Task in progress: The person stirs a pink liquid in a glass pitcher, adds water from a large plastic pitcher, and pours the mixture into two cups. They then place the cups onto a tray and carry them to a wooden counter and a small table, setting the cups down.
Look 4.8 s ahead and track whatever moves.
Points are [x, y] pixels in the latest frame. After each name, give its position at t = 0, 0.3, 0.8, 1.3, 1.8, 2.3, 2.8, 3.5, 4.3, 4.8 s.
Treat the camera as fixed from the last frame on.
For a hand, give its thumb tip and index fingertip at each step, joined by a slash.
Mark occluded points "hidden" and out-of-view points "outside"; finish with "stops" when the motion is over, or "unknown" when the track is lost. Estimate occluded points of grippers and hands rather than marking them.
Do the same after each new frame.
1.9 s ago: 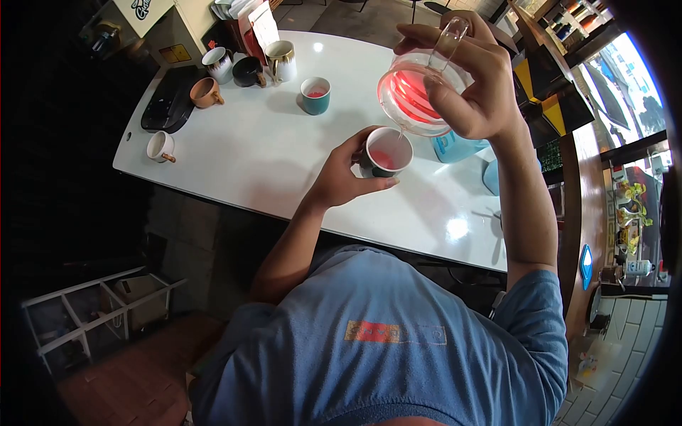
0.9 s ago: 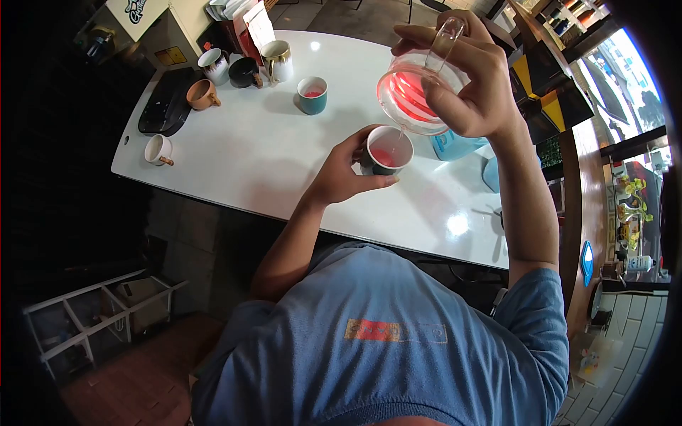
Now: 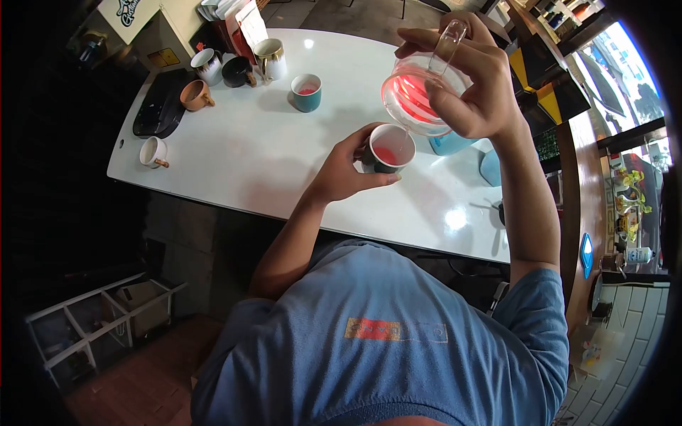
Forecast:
clear glass pitcher: [424, 93] [425, 94] [432, 101] [432, 110] [422, 113] [421, 107] stops
green cup with white interior: [389, 149] [391, 149] [397, 154] [399, 161] [390, 161] [390, 157] [392, 151] [394, 153] stops
left hand: [395, 177]/[390, 126] [397, 177]/[392, 126] [402, 183]/[398, 130] [404, 188]/[399, 136] [397, 189]/[392, 139] [397, 184]/[389, 132] [399, 180]/[391, 127] stops
right hand: [433, 89]/[413, 37] [441, 88]/[404, 33] [444, 98]/[417, 46] [446, 106]/[413, 50] [437, 108]/[402, 57] [435, 102]/[399, 51] [427, 100]/[404, 51] [422, 102]/[405, 54] [423, 108]/[406, 68] [420, 103]/[402, 56]

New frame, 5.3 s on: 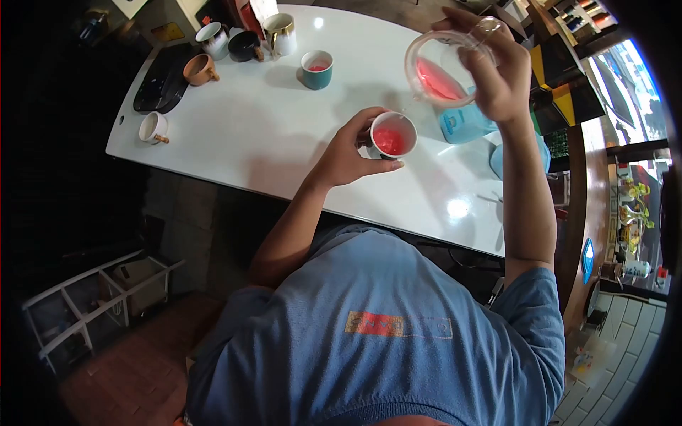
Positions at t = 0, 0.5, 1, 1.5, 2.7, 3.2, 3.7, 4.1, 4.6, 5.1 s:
clear glass pitcher: [444, 68] [391, 23] [338, 17] [321, 22] [313, 24] [312, 24] [314, 25] [326, 15] [394, 12] [431, 38]
green cup with white interior: [391, 137] [297, 125] [286, 119] [287, 119] [287, 118] [287, 118] [287, 118] [287, 120] [335, 96] [387, 114]
left hand: [397, 165]/[389, 111] [316, 136]/[289, 108] [304, 128]/[273, 106] [303, 128]/[272, 106] [301, 127]/[272, 106] [301, 126]/[271, 105] [301, 127]/[271, 106] [302, 131]/[276, 105] [347, 122]/[329, 75] [395, 147]/[387, 85]
right hand: [471, 56]/[455, 23] [402, 6]/outside [345, 9]/outside [325, 18]/outside [315, 20]/[307, 2] [314, 22]/[305, 2] [315, 23]/[305, 0] [333, 6]/outside outside [454, 41]/outside

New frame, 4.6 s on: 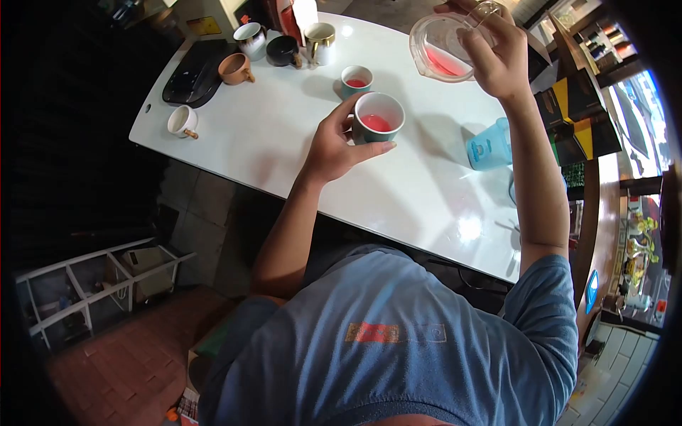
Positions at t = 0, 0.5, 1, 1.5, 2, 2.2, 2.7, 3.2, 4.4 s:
clear glass pitcher: [448, 47] [484, 86] [506, 94] [509, 96] [516, 103] [515, 102] [456, 59] [373, 46] [357, 39]
green cup with white interior: [378, 118] [430, 144] [447, 150] [447, 151] [454, 151] [454, 151] [392, 140] [303, 146] [301, 148]
left hand: [388, 145]/[374, 96] [433, 176]/[430, 115] [449, 183]/[446, 121] [448, 183]/[445, 121] [455, 181]/[454, 124] [454, 180]/[452, 125] [404, 166]/[387, 113] [324, 165]/[296, 123] [319, 167]/[290, 127]
right hand: [467, 33]/[448, 7] [506, 92]/[491, 31] [523, 120]/[502, 40] [526, 123]/[506, 43] [528, 121]/[517, 57] [528, 119]/[518, 56] [478, 55]/[462, 9] [371, 41]/[366, 13] [358, 52]/[333, 27]

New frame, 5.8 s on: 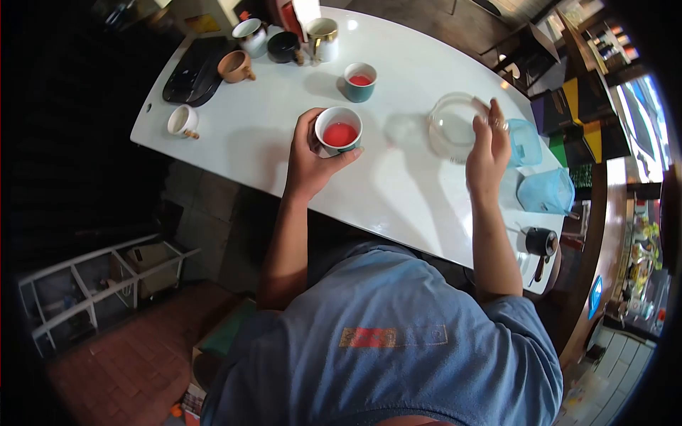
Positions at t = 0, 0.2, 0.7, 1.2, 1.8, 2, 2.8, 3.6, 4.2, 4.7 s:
clear glass pitcher: [456, 127] [462, 181] [481, 216] [489, 212] [496, 207] stops
green cup with white interior: [338, 131] [368, 126] [403, 110] [407, 107] stops
round dark serving tray: [207, 368] [207, 368] [207, 368] [207, 368] [207, 368] [207, 368] [207, 368] [207, 368] [232, 380] [223, 386]
left hand: [358, 149]/[330, 109] [385, 142]/[361, 104] [419, 128]/[399, 93] [424, 123]/[406, 91] [426, 132]/[392, 91] [431, 144]/[390, 101] [421, 216]/[411, 208] [266, 424]/[259, 421] outside outside
right hand: [476, 116]/[491, 98] [485, 175]/[494, 158] [504, 214]/[509, 206] [513, 216]/[516, 209] [521, 217]/[520, 207] [521, 219]/[518, 208] [486, 246]/[476, 247] [277, 359]/[269, 350] [230, 365]/[218, 349] [197, 367]/[197, 366]

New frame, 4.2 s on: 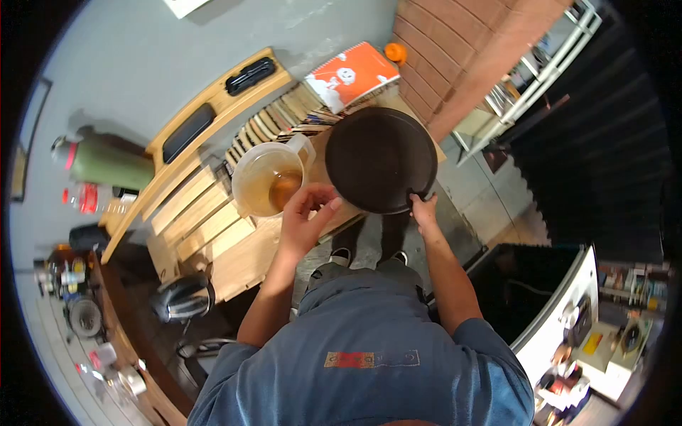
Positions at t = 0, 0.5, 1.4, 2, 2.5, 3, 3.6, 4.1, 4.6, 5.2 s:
green cup with white interior: outside outside outside outside outside outside outside [495, 418] stops
teal cup with white interior: [510, 412] [510, 412] [510, 412] [510, 412] [510, 412] [510, 412] [510, 412] [510, 412] [511, 410] [529, 406]
round dark serving tray: [380, 160] [402, 176] [464, 300] [477, 369] [480, 377] [482, 375] stops
left hand: [337, 203]/[333, 188] [342, 214]/[334, 207] [459, 242]/[459, 233] [517, 359]/[517, 340] [519, 365]/[520, 353] [516, 367]/[523, 349] [512, 367]/[522, 347] [513, 369]/[523, 351] [513, 363]/[518, 347] [515, 352]/[514, 348]
right hand: [412, 192]/[430, 187] [462, 188]/[456, 181] [489, 369]/[498, 363] [459, 418]/[471, 422] [460, 420]/[469, 425] [488, 425]/outside [497, 421]/outside [491, 414]/[493, 423] [515, 408]/[519, 415] [533, 406]/[540, 411]

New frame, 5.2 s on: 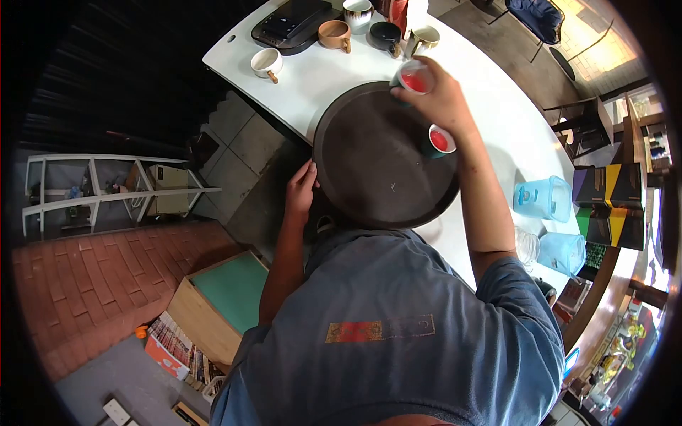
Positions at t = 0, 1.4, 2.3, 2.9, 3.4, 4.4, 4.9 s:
green cup with white interior: [439, 142] [439, 142] [308, 141] [139, 160] [133, 77] [170, 12] outside
teal cup with white interior: [412, 81] [369, 146] [263, 175] [157, 198] [136, 137] [174, 31] outside
round dark serving tray: [387, 155] [391, 147] [281, 170] [157, 184] [141, 110] [176, 22] outside
left hand: [315, 162]/[318, 155] [328, 137]/[314, 137] [214, 193]/[210, 186] [133, 210]/[128, 208] [117, 141]/[114, 141] [162, 19]/[166, 15] outside
right hand: [399, 88]/[418, 55] [458, 141]/[470, 131] [359, 126]/[354, 119] [190, 127]/[204, 121] [176, 57]/[185, 62] [197, 18]/[210, 20] outside/[240, 3]

